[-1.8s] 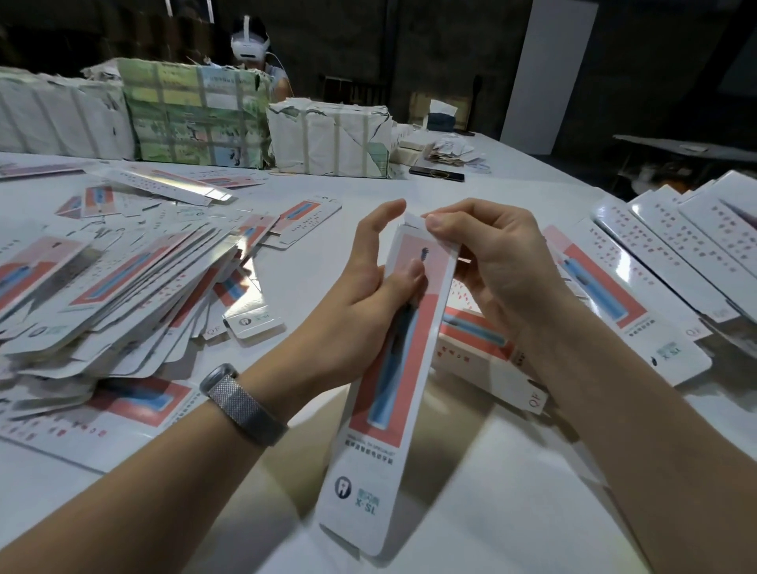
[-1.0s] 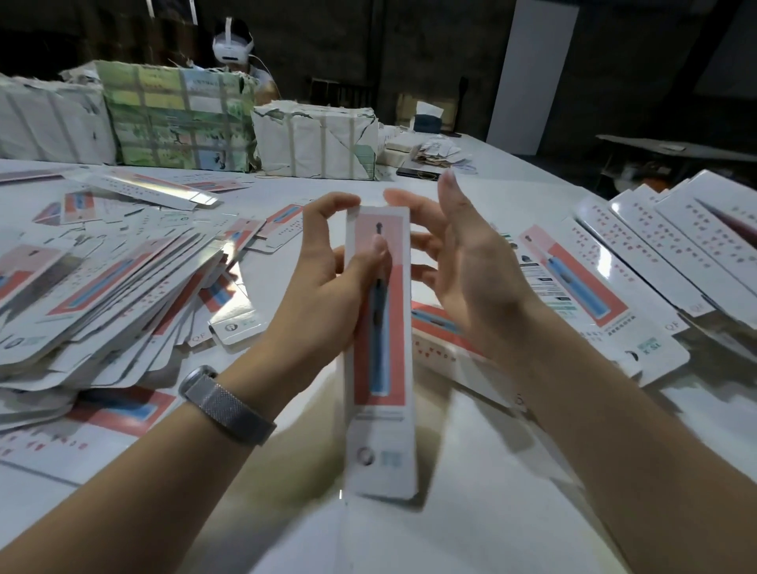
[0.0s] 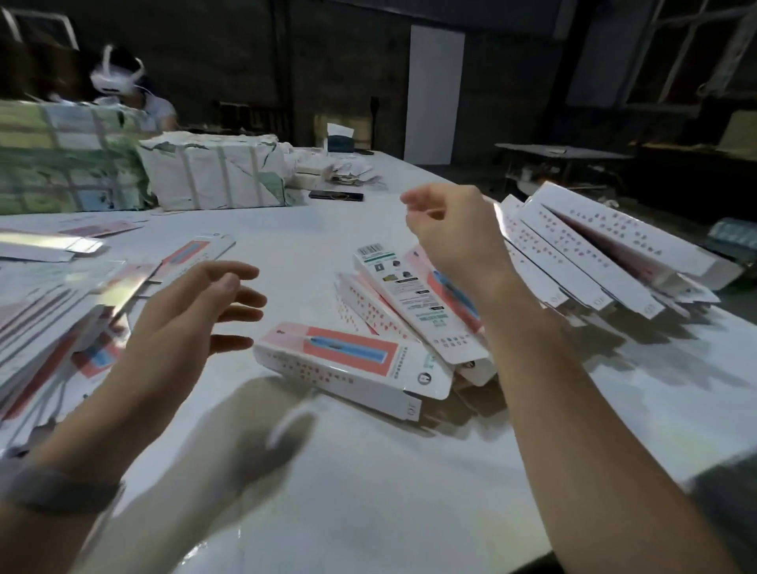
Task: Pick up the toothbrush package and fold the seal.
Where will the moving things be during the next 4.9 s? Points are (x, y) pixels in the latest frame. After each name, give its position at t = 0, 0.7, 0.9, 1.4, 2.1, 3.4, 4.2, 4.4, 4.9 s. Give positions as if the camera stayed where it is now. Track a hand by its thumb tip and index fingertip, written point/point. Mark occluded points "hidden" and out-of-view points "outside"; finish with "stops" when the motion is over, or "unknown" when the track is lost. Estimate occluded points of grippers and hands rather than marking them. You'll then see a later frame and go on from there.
white and pink toothbrush box: hidden (66, 337) (108, 355) (168, 219) (252, 336) (268, 376) (250, 370) (276, 372) (272, 390)
left hand: (231, 282)/(262, 276) (61, 336)/(34, 305) (120, 388)/(106, 313) (134, 234)/(151, 224) (222, 263)/(294, 266) (260, 246)/(316, 286) (203, 260)/(299, 288) (219, 263)/(302, 297) (226, 263)/(242, 235)
right hand: (413, 211)/(401, 194) (167, 376)/(137, 375) (182, 364)/(154, 364) (228, 295)/(208, 268) (267, 247)/(273, 183) (285, 235)/(280, 261) (255, 258)/(277, 196) (262, 255)/(290, 204) (240, 272)/(249, 238)

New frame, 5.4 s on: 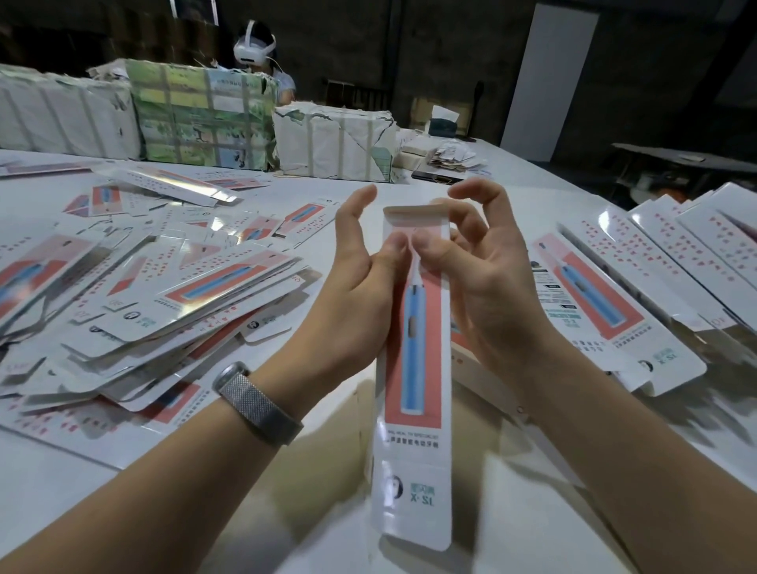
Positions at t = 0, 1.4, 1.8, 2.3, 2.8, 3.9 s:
white and pink toothbrush box: (414, 367) (395, 378) (425, 329) (531, 238) hidden (568, 292)
white and pink toothbrush box: (199, 292) (199, 292) (199, 292) (199, 292) (222, 283) (391, 276)
left hand: (397, 231)/(380, 184) (400, 235)/(409, 221) (389, 211)/(373, 201) (385, 206)/(402, 167) (324, 278)/(302, 239) (374, 239)/(380, 193)
right hand: (416, 236)/(445, 200) (451, 193)/(410, 226) (505, 162)/(441, 161) (496, 202)/(517, 138) (527, 206)/(537, 185) (418, 221)/(435, 176)

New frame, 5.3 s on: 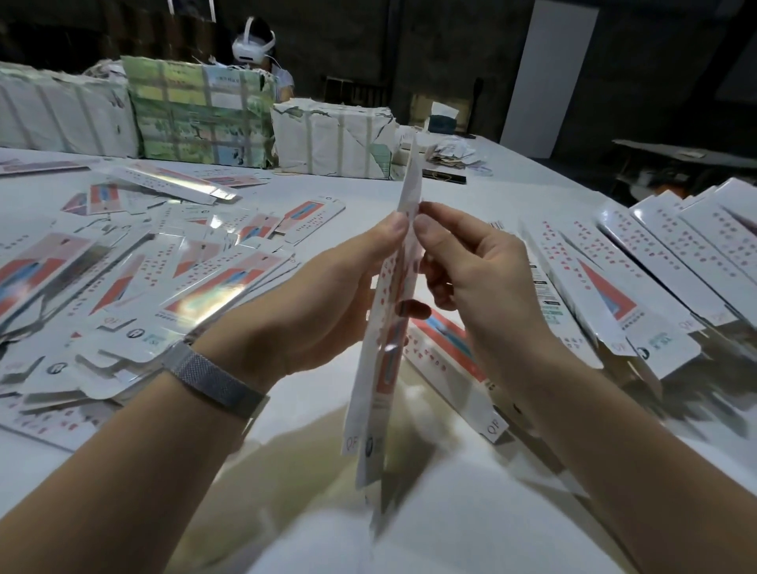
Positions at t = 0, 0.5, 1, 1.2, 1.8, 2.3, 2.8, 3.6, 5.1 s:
white and pink toothbrush box: (388, 331) (361, 341) (363, 343) (371, 341) (407, 328) (403, 351) (392, 363) (370, 359) hidden
white and pink toothbrush box: (459, 365) (459, 365) (459, 365) (459, 365) (459, 365) (459, 365) (459, 365) (459, 365) (502, 317)
white toothbrush box with barcode: (554, 305) (554, 305) (554, 305) (554, 305) (554, 305) (554, 305) hidden hidden (498, 234)
white and pink toothbrush box: (621, 305) (621, 305) (621, 305) (621, 305) (621, 305) (621, 305) (621, 305) (621, 305) (636, 245)
right hand: (422, 222)/(412, 206) (441, 199)/(443, 245) (446, 201)/(429, 244) (464, 185)/(460, 221) (447, 213)/(456, 176) (428, 215)/(406, 221) (449, 197)/(427, 222) (450, 205)/(435, 223) (482, 300)/(476, 269)

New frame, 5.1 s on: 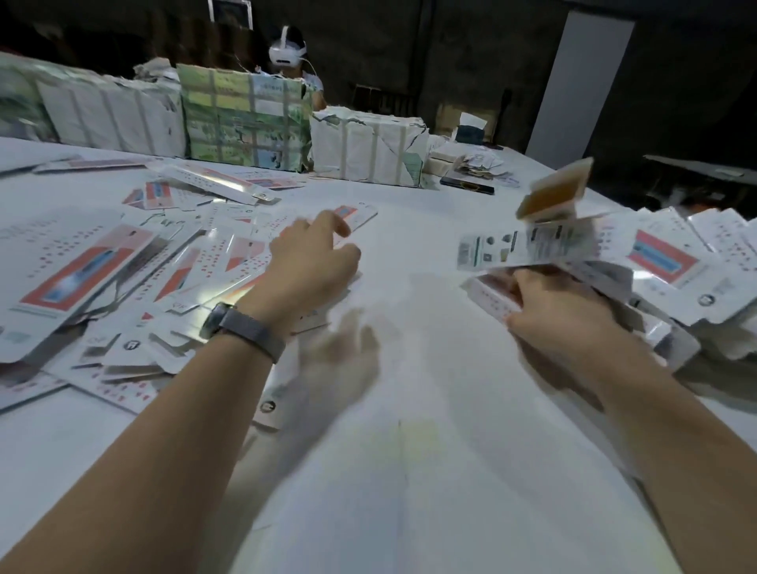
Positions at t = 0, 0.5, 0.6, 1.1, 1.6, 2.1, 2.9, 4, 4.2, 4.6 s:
white and pink toothbrush box: (242, 278) (286, 255) (313, 247) (300, 264) (396, 148) (484, 287) (460, 331) (463, 325) (470, 337) (452, 356)
white toothbrush box with barcode: (532, 245) (476, 260) stops
white and pink toothbrush box: (672, 263) (639, 269) stops
left hand: (348, 247)/(346, 232) (315, 265)/(317, 247) (346, 263)/(330, 231) (322, 251)/(298, 256) (340, 122)/(339, 102) (508, 255)/(480, 208) (459, 231)/(506, 289) (451, 216)/(417, 180) (442, 222)/(442, 191) (444, 230)/(455, 226)
right hand: (514, 308)/(508, 278) (434, 307)/(461, 320) (429, 294)/(454, 310) (434, 272)/(458, 291) (481, 216)/(496, 178) (489, 210)/(491, 156) (491, 210)/(479, 246) (489, 219)/(477, 192) (478, 222)/(465, 198) (479, 232)/(464, 230)

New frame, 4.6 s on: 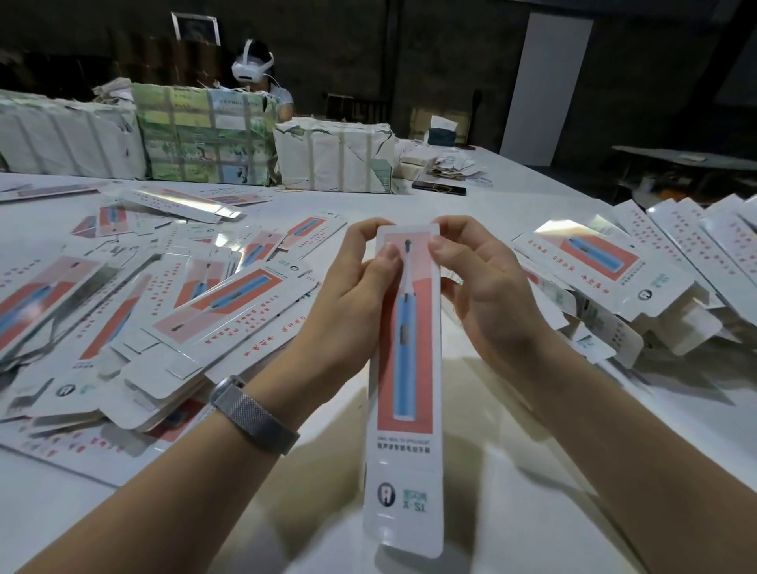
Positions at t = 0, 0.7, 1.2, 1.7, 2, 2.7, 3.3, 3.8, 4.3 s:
white and pink toothbrush box: (406, 379) (412, 402) (397, 394) (395, 391) (392, 384) (586, 211) (601, 265) hidden hidden
white and pink toothbrush box: (211, 320) (211, 320) (211, 320) (211, 320) (211, 320) (211, 320) (260, 285) (226, 304) (358, 258)
left hand: (395, 242)/(408, 236) (423, 265)/(435, 239) (427, 266)/(444, 230) (414, 252)/(428, 237) (403, 243)/(414, 236) (393, 245)/(395, 219) (299, 332)/(288, 294) (315, 301)/(325, 283) (350, 204)/(370, 181)
right hand: (433, 241)/(418, 239) (426, 247)/(423, 252) (445, 235)/(449, 253) (462, 218)/(423, 239) (457, 211)/(411, 233) (553, 195)/(586, 129) (580, 181)/(578, 171) (388, 242)/(378, 232) (427, 215)/(447, 159)

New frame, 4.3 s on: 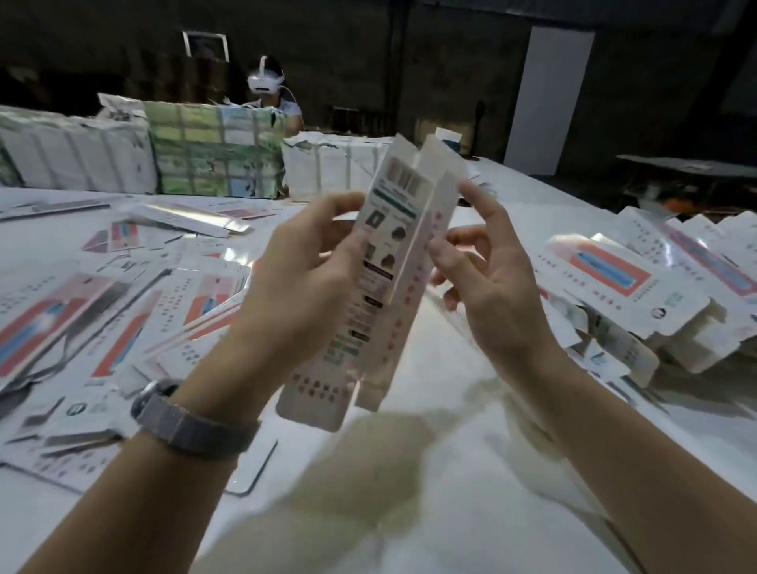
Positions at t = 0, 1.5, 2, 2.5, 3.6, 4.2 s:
white and pink toothbrush box: (373, 284) (389, 390) (408, 381) (411, 397) (415, 414) (413, 421)
left hand: (361, 224)/(381, 201) (410, 268)/(415, 254) (398, 260)/(405, 226) (397, 271)/(414, 255) (434, 289)/(435, 243) (437, 292)/(442, 260)
right hand: (438, 234)/(457, 179) (433, 251)/(461, 271) (431, 250)/(431, 220) (433, 264)/(424, 231) (447, 255)/(438, 267) (445, 257)/(444, 275)

